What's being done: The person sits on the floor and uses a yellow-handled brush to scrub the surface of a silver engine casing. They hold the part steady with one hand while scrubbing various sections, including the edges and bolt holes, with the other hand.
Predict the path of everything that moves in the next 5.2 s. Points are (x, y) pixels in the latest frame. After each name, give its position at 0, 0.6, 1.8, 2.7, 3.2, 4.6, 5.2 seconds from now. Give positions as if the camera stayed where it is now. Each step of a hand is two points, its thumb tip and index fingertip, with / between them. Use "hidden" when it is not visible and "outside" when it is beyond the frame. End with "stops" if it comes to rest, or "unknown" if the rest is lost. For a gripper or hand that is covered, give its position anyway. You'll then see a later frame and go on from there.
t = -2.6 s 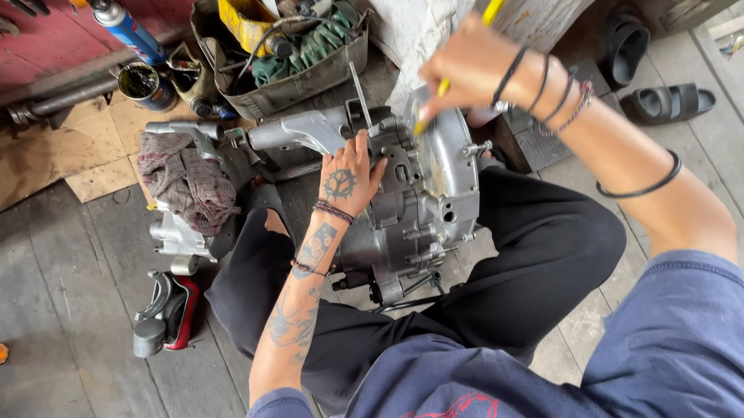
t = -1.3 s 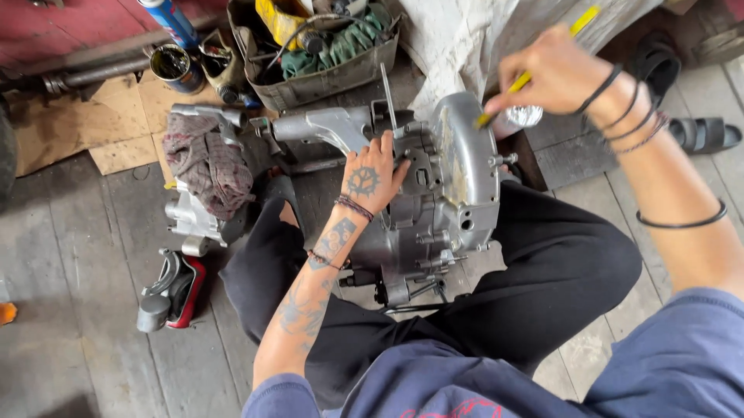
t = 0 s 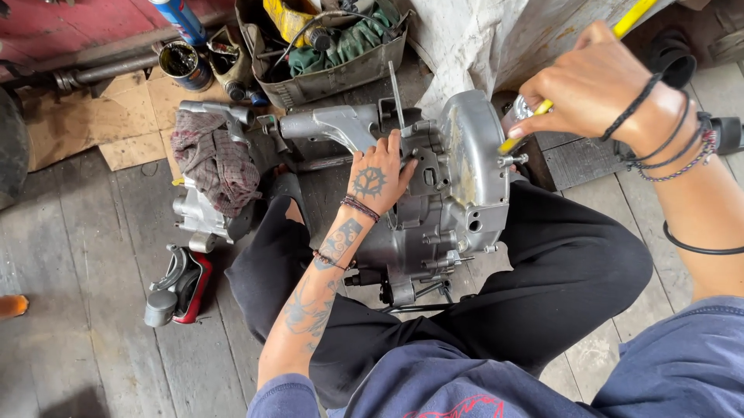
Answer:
yellow-handled brush: (577, 74) (576, 78) (564, 198) (562, 194) (562, 129) (457, 176) (444, 204)
silver engine casing: (421, 195) (421, 195) (422, 192) (418, 194) (425, 205) (458, 228) (444, 197)
left hand: (412, 159)/(392, 130) (413, 160)/(392, 131) (408, 157)/(395, 126) (405, 156)/(394, 124) (412, 165)/(397, 132) (435, 146)/(439, 129) (446, 169)/(446, 146)
right hand: (517, 138)/(552, 114) (524, 143)/(543, 112) (507, 196)/(530, 197) (504, 194)/(527, 193) (500, 168)/(523, 152) (471, 211)/(484, 168) (498, 133)/(498, 102)

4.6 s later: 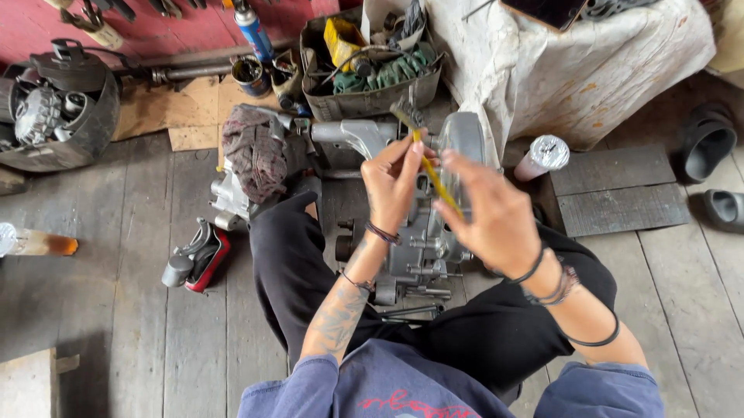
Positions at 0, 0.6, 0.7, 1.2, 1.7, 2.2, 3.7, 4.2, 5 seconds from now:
yellow-handled brush: (429, 168) (431, 208) (431, 187) (429, 218) (429, 189) (426, 212) (423, 196) (422, 215) (424, 215)
left hand: (418, 144)/(425, 132) (437, 178)/(441, 158) (440, 159)/(447, 147) (435, 189)/(443, 197) (440, 159)/(440, 172) (433, 183)/(442, 177) (431, 171)/(431, 186) (430, 189)/(423, 212) (434, 189)/(437, 201)
right hand: (434, 197)/(443, 158) (485, 152)/(491, 128) (483, 158)/(487, 134) (481, 156)/(485, 134) (480, 161)/(482, 136) (478, 161)/(481, 137) (474, 169)/(478, 146) (475, 162)/(480, 139) (477, 163)/(481, 141)

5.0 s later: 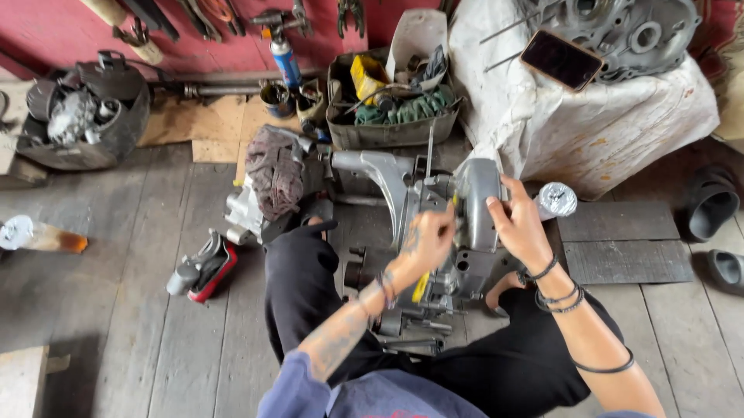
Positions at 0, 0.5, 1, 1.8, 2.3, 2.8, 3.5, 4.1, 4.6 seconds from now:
yellow-handled brush: (437, 247) (440, 228) (434, 253) (443, 244) (435, 231) (438, 186) (440, 226) (441, 252) (435, 269)
left hand: (449, 223)/(451, 235) (451, 203)/(445, 222) (447, 226)/(451, 225) (460, 222)/(468, 201) (456, 216)/(467, 195) (455, 167)/(451, 182) (452, 201)/(448, 220) (452, 222)/(459, 222) (446, 244)/(449, 254)

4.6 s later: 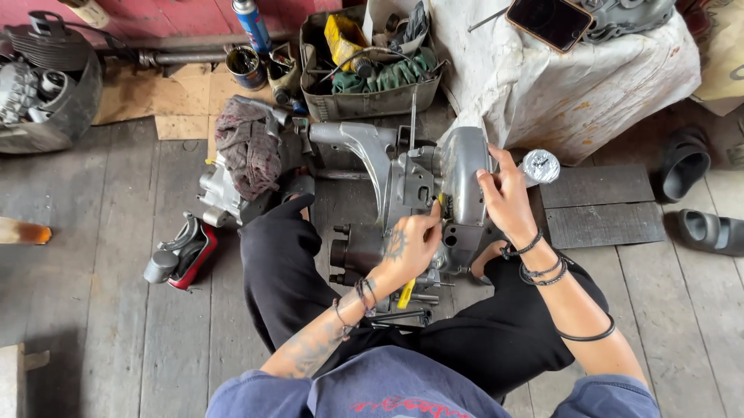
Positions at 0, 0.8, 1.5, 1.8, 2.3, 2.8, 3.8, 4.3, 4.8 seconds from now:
yellow-handled brush: (422, 251) (422, 239) (415, 204) (413, 201) (410, 196) (384, 206) (421, 199) (440, 230) (432, 208)
silver engine casing: (422, 216) (419, 218) (418, 220) (416, 220) (416, 218) (419, 217) (411, 219) stops
left hand: (433, 225)/(436, 235) (434, 210)/(428, 231) (433, 185)/(425, 196) (431, 181)/(431, 194) (434, 187)/(433, 193) (412, 201)/(415, 202) (422, 183)/(396, 146) (392, 192)/(393, 183) (412, 236)/(401, 164)
right hand: (486, 174)/(484, 148) (482, 174)/(481, 151) (487, 175)/(486, 154) (485, 176)/(486, 154) (488, 176)/(488, 152) (490, 178)/(489, 154) (416, 228)/(420, 200) (447, 246)/(439, 218) (436, 221)/(430, 193)

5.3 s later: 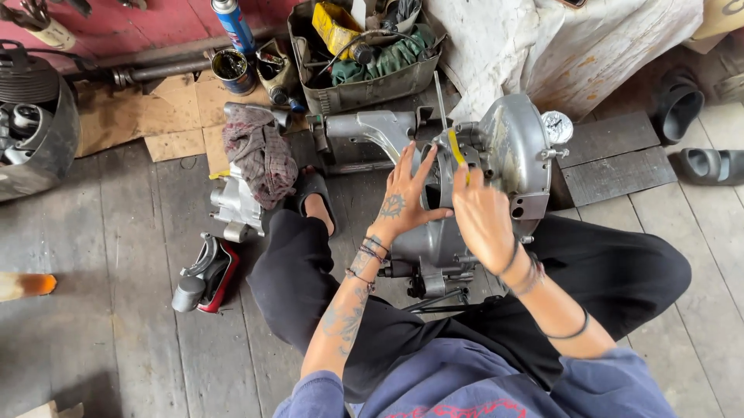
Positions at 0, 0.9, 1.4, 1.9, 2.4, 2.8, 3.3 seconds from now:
yellow-handled brush: (467, 180) (478, 196) (477, 203) (478, 179) (486, 196) (482, 181) (476, 183)
right hand: (473, 186)/(467, 167) (482, 210)/(476, 182) (480, 211)/(477, 188) (482, 183)/(480, 164) (490, 200)/(491, 180) (483, 183)/(483, 163) (482, 191)/(474, 168)

